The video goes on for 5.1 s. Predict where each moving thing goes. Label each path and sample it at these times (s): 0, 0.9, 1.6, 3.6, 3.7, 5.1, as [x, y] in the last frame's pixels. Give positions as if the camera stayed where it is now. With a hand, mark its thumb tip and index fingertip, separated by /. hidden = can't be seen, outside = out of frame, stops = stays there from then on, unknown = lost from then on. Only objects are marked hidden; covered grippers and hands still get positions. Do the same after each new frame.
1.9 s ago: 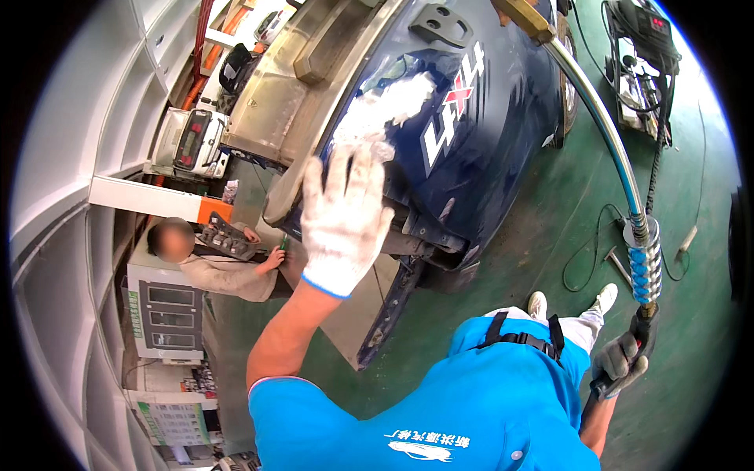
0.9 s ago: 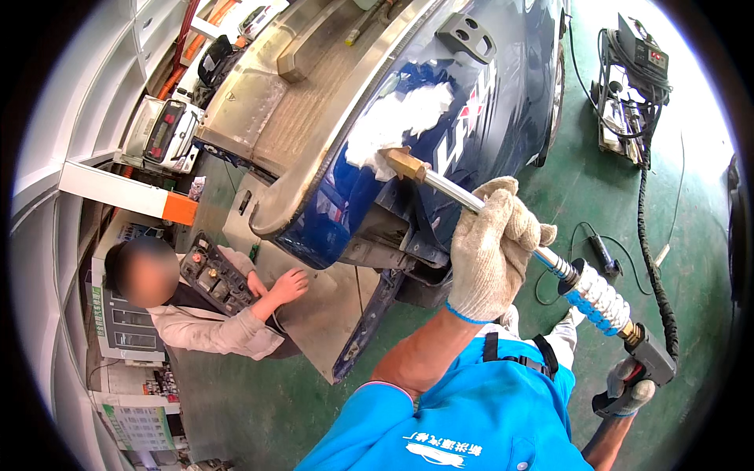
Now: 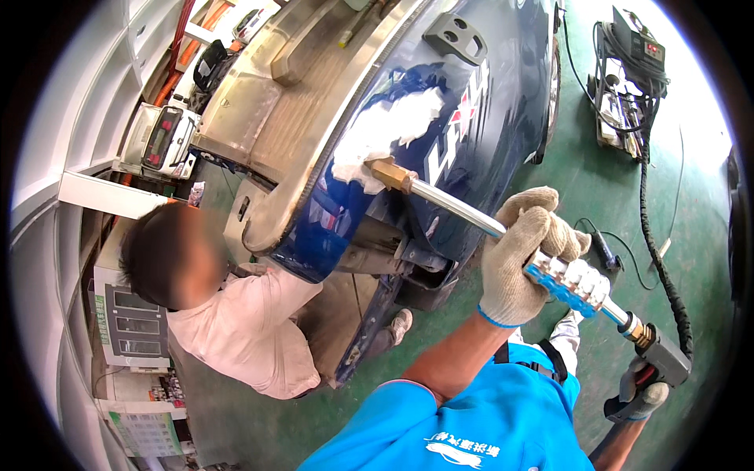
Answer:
slide-hammer dent puller gun: [530, 257] [532, 251] [534, 241] [535, 216] [535, 216] [549, 240]
left hand: [527, 211]/[556, 198] [382, 154]/[403, 192] [385, 162]/[416, 140] [367, 126]/[385, 159] [367, 126]/[385, 159] [319, 142]/[353, 164]
right hand: [654, 392]/[650, 345] [662, 377]/[649, 352] [668, 369]/[652, 341] [680, 353]/[668, 320] [680, 354]/[668, 320] [648, 356]/[659, 326]

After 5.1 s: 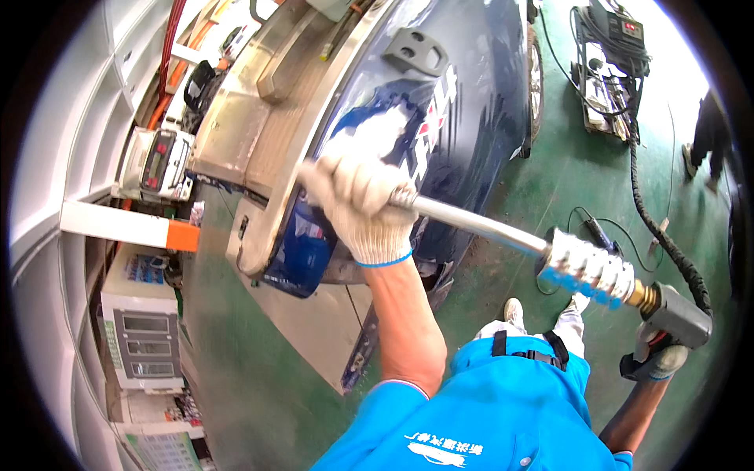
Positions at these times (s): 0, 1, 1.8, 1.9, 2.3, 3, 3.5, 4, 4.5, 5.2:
slide-hammer dent puller gun: [518, 239] [646, 219] [564, 205] [549, 229] [535, 226] [535, 222] [541, 226] [538, 220] [524, 267] [510, 269]
left hand: [294, 170]/[326, 186] [350, 176]/[357, 123] [540, 202]/[539, 165] [519, 175]/[529, 164] [491, 174]/[500, 168] [494, 177]/[503, 161] [554, 192]/[581, 191] [364, 131]/[387, 154] [442, 206]/[456, 192] [421, 213]/[433, 198]
right hand: [643, 343]/[653, 312] [612, 337]/[609, 287] [635, 368]/[621, 354] [640, 374]/[625, 354] [654, 361]/[637, 334] [664, 351]/[649, 321] [670, 350]/[660, 313] [680, 343]/[668, 300] [642, 360]/[622, 352] [630, 369]/[614, 356]

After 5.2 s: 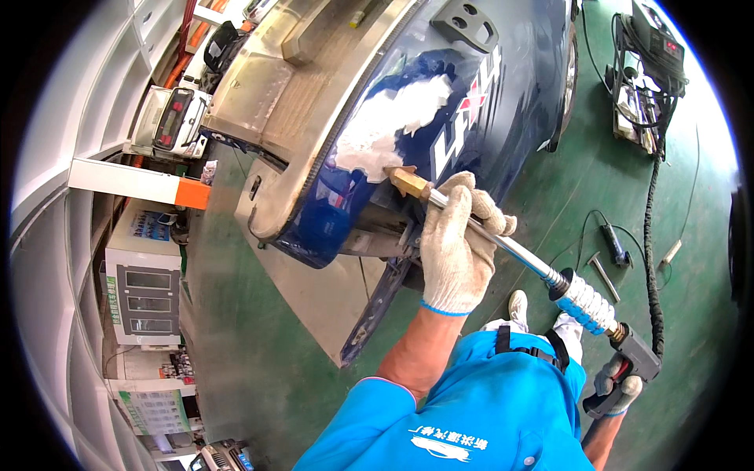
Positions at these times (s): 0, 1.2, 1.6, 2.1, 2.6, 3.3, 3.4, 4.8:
slide-hammer dent puller gun: [533, 263] [543, 267] [549, 267] [546, 257] [539, 252] [543, 255] [544, 256] [537, 264]
left hand: [455, 192]/[468, 179] [565, 245]/[580, 239] [537, 240]/[556, 217] [399, 163]/[416, 174] [394, 170]/[408, 161] [587, 267]/[601, 246] [575, 232]/[587, 227] [430, 194]/[442, 171]
right hand: [627, 383]/[615, 367] [632, 393]/[625, 362] [639, 392]/[631, 364] [649, 386]/[640, 364] [656, 373]/[646, 355] [659, 377]/[654, 337] [660, 380]/[655, 340] [640, 375]/[626, 352]

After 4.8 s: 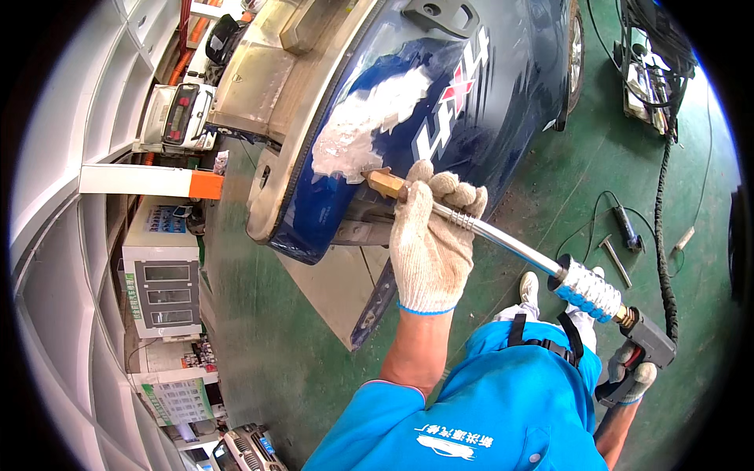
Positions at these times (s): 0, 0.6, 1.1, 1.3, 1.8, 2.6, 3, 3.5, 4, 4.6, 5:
slide-hammer dent puller gun: [530, 254] [529, 244] [545, 241] [550, 235] [545, 243] [545, 238] [542, 239] [548, 241] [542, 244] [533, 264] [548, 237]
left hand: [411, 188]/[422, 164] [401, 171]/[421, 149] [567, 224]/[581, 202] [555, 220]/[573, 206] [368, 139]/[382, 158] [399, 149]/[415, 145] [397, 151]/[413, 145] [461, 199]/[487, 173] [551, 230]/[579, 217] [342, 180]/[367, 199] [393, 145]/[409, 133]
right hand: [640, 373]/[628, 346] [642, 371]/[630, 341] [648, 374]/[646, 332] [655, 373]/[650, 343] [655, 380]/[656, 342] [652, 360]/[645, 335] [651, 363]/[644, 341] [651, 369]/[649, 327] [650, 378]/[647, 336] [649, 385]/[647, 343] [652, 371]/[646, 336]

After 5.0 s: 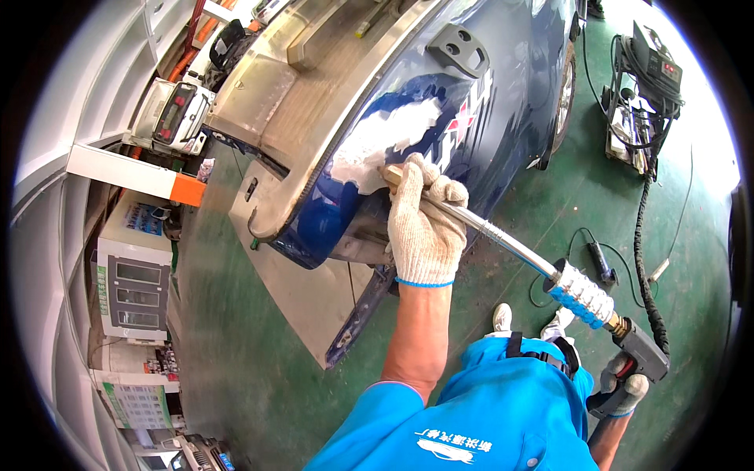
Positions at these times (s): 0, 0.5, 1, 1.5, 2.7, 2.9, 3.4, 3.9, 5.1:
slide-hammer dent puller gun: [533, 259] [536, 248] [537, 248] [539, 253] [535, 250] [537, 251] [542, 266] [536, 262] [621, 245]
left hand: [401, 166]/[417, 157] [399, 149]/[410, 139] [394, 156]/[410, 137] [509, 182]/[527, 180] [564, 224]/[577, 209] [561, 225]/[579, 208] [513, 191]/[534, 173] [498, 195]/[525, 186] [401, 106]/[343, 54]
right hand: [632, 381]/[624, 352] [629, 375]/[624, 343] [631, 381]/[624, 347] [632, 380]/[629, 339] [623, 380]/[617, 345] [622, 383]/[614, 350] [617, 397]/[623, 332] [618, 396]/[620, 333] [605, 364]/[596, 355]

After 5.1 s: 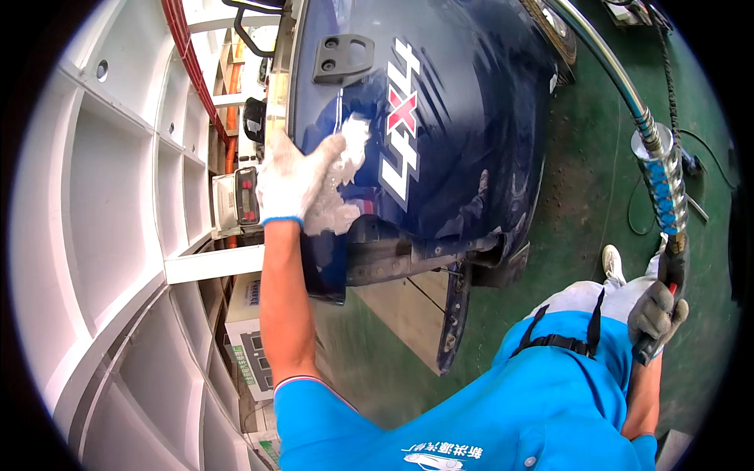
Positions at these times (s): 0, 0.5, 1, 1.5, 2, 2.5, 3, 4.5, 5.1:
slide-hammer dent puller gun: [647, 130] [633, 151] [627, 148] [521, 232] [510, 244] [515, 243] [523, 241] [591, 248] [593, 243]
left hand: [336, 144]/[281, 132] [330, 170]/[276, 123] [351, 205]/[271, 171] [451, 210]/[460, 182] [426, 200]/[446, 187] [431, 202]/[450, 181] [479, 210]/[505, 197] [568, 280]/[575, 275] [586, 254]/[591, 253]
right hand: [684, 297]/[669, 289] [661, 333]/[649, 291] [662, 321]/[651, 310] [680, 340]/[660, 330] [675, 347]/[660, 322] [669, 362]/[663, 319] [674, 367]/[667, 326] [611, 210]/[613, 210] [684, 203]/[685, 195]

